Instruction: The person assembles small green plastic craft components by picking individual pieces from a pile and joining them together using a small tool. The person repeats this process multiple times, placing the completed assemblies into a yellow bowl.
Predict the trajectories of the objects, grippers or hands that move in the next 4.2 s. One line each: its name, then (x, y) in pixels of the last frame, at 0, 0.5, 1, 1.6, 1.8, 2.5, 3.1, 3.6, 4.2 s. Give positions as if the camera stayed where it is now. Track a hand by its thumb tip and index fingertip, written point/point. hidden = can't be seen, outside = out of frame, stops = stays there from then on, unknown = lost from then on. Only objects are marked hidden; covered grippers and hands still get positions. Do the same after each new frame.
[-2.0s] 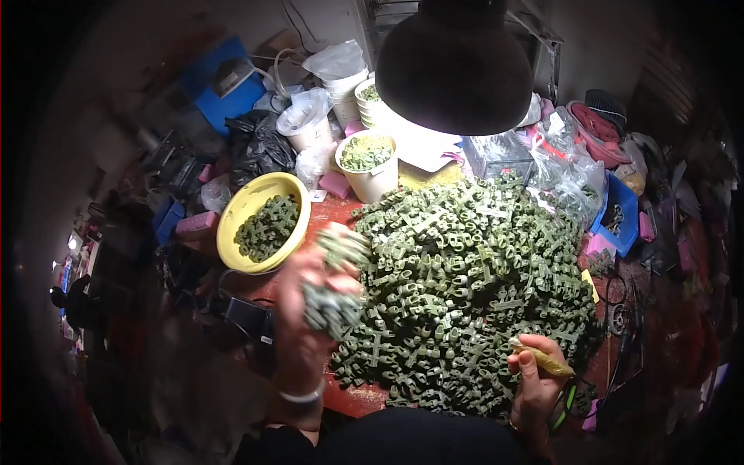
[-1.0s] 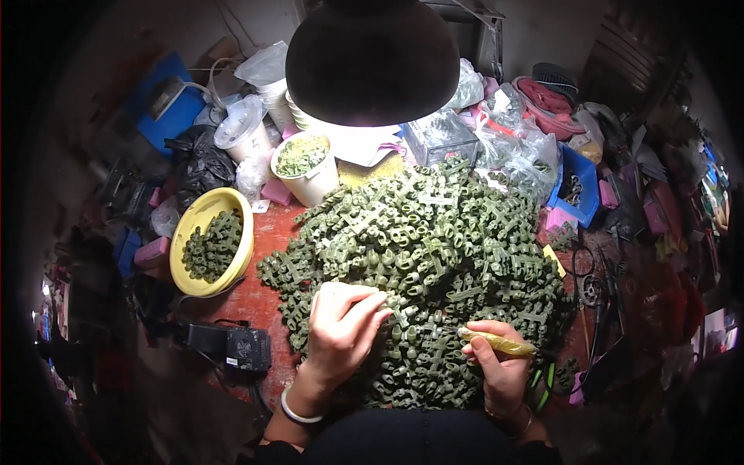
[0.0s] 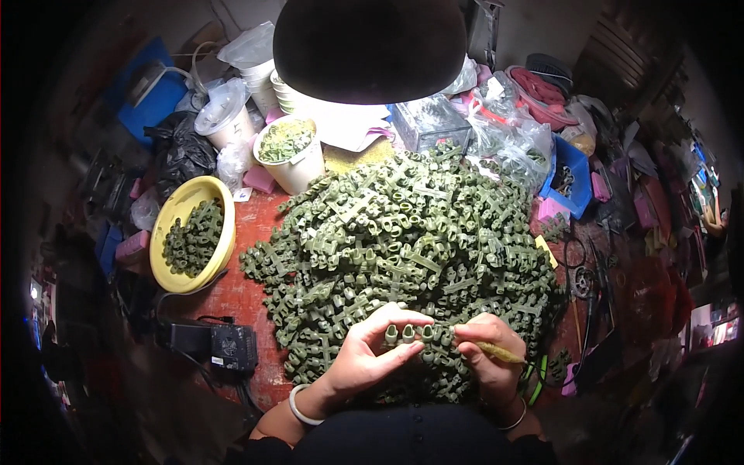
yellow-handled craft knife: (493, 350) (490, 363) (490, 361) (490, 354) (498, 355) (471, 375) (442, 340) (486, 349) (488, 360)
green plastic ring cluster: (417, 335) (413, 336) (412, 339) (412, 328) (420, 317) (415, 312) (354, 360) (388, 354) (385, 350)
left hand: (422, 349)/(430, 322) (419, 348)/(430, 323) (420, 351)/(431, 327) (414, 338)/(421, 317) (402, 320)/(424, 296) (391, 316)/(420, 289) (376, 317)/(367, 345) (420, 359)/(430, 340) (413, 349)/(423, 335)
right hand: (459, 353)/(458, 332) (447, 349)/(453, 337) (448, 360)/(452, 346) (451, 347)/(457, 334) (463, 344)/(470, 327) (434, 378)/(437, 349) (422, 358)/(426, 327) (458, 354)/(462, 318) (452, 355)/(457, 332)

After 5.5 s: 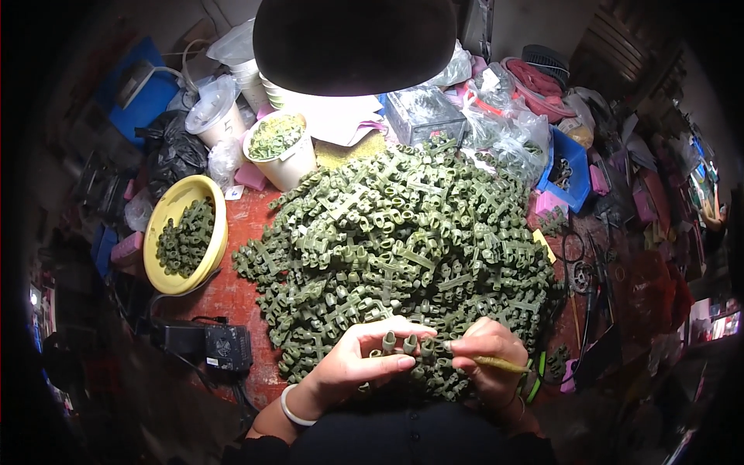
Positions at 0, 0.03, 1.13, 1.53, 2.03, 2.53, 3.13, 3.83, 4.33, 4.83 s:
yellow-handled craft knife: (488, 362) (489, 364) (491, 356) (458, 366) (475, 359) (482, 362) (493, 352) (465, 382) stops
green plastic ring cluster: (375, 358) (376, 358) (374, 356) (379, 359) (375, 383) (370, 382) (366, 386) (373, 384) (383, 386) (376, 385)
green plastic ring cluster: (409, 345) (410, 345) (409, 341) (411, 347) (414, 330) (397, 321) (397, 330) (391, 324) (396, 331) (394, 323)
left hand: (412, 362)/(431, 336) (412, 364)/(430, 335) (412, 358)/(424, 331) (412, 361)/(416, 328) (410, 340)/(419, 322) (407, 337)/(407, 320) (410, 346)/(413, 344) (405, 340)/(414, 321) stops
right hand: (445, 364)/(454, 345) (445, 365)/(453, 346) (466, 357)/(460, 341) (427, 370)/(434, 343) (441, 356)/(451, 329) (453, 362)/(455, 346) (470, 355)/(461, 347) (438, 371)/(441, 351) stops

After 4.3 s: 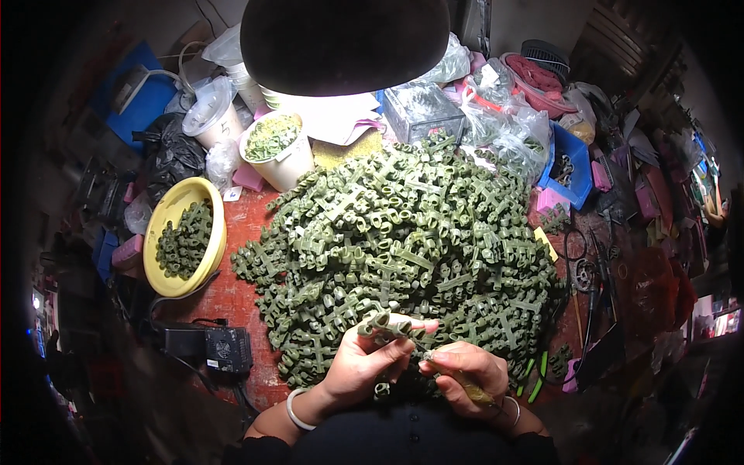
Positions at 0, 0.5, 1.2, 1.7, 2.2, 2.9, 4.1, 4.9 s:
yellow-handled craft knife: (465, 382) (467, 380) (472, 380) (471, 378) (468, 382) (554, 345) (495, 349) (499, 349)
black soldering iron: (593, 299) (593, 299) (593, 299) (593, 299) (593, 299) (593, 299) (459, 335) (466, 333)
green plastic ring cluster: (381, 388) (375, 387) (373, 386) (374, 388) (376, 388) (359, 384) (357, 374) hidden
green plastic ring cluster: (394, 332) (392, 325) (395, 325) (392, 327) (389, 328) (369, 326) (368, 310) (375, 331)
left hand: (406, 339)/(418, 322) (406, 340)/(418, 324) (404, 340)/(418, 328) (404, 343)/(418, 328) (402, 344)/(413, 324) (381, 338)/(389, 323) (372, 317)/(381, 309) (398, 332)/(398, 311)
right hand: (433, 377)/(437, 355) (435, 372)/(436, 356) (436, 378)/(435, 361) (436, 382)/(433, 362) (437, 381)/(437, 358) (537, 314)/(541, 297) (460, 348)/(476, 330) (466, 345)/(481, 327)

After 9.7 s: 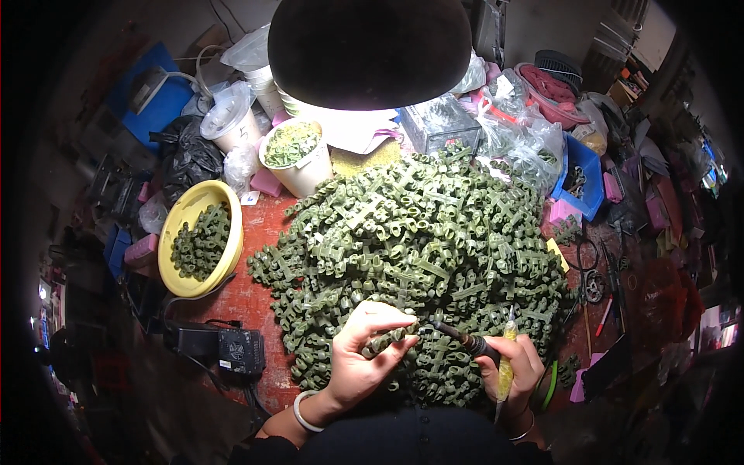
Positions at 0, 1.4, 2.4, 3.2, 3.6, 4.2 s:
yellow-handled craft knife: (507, 359) (506, 360) (569, 331) hidden hidden hidden
black soldering iron: (475, 344) (474, 343) (594, 307) (593, 316) stops
green plastic ring cluster: (389, 337) (387, 344) (361, 332) (344, 291) (342, 285) (338, 293)
left hand: (412, 340)/(412, 320) (408, 339)/(405, 323) (386, 328)/(387, 315) (363, 285)/(360, 267) (361, 281)/(356, 265) (358, 291)/(354, 274)
right hand: (475, 356)/(491, 341) (473, 354)/(490, 339) (578, 332)/(598, 307) unknown

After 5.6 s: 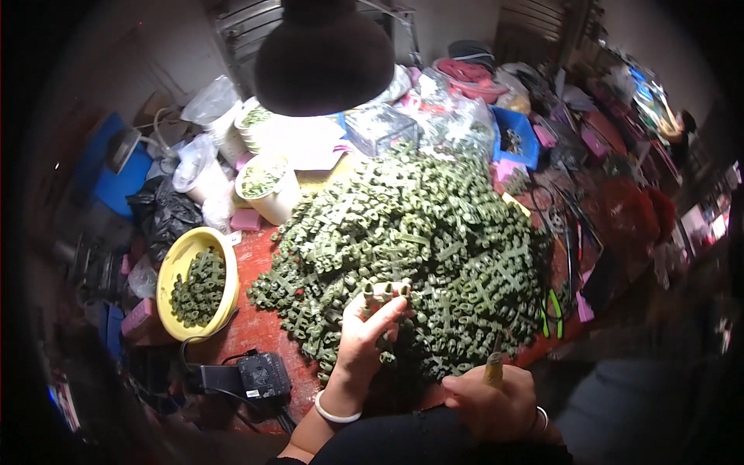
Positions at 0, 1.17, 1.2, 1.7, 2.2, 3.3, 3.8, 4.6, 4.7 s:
yellow-handled craft knife: (494, 372) (493, 300) (493, 301) (494, 299) (494, 300) (495, 312) (495, 315) (564, 261) (568, 259)
green plastic ring cluster: (385, 294) (410, 299) (410, 299) (411, 303) (410, 303) (424, 309) (424, 308) (404, 298) (409, 295)
left hand: (398, 301)/(401, 289) (431, 303)/(433, 289) (431, 303)/(433, 289) (432, 309)/(434, 291) (431, 311)/(431, 295) (425, 323)/(436, 309) (423, 323)/(433, 301) (412, 301)/(414, 288) (416, 301)/(419, 286)
right hand: (446, 404)/(447, 382) (465, 319)/(465, 297) (465, 318)/(466, 295) (467, 315)/(468, 292) (466, 316)/(466, 295) (463, 325)/(469, 301) (464, 326)/(469, 304) (565, 256)/(574, 236) (573, 254)/(581, 234)

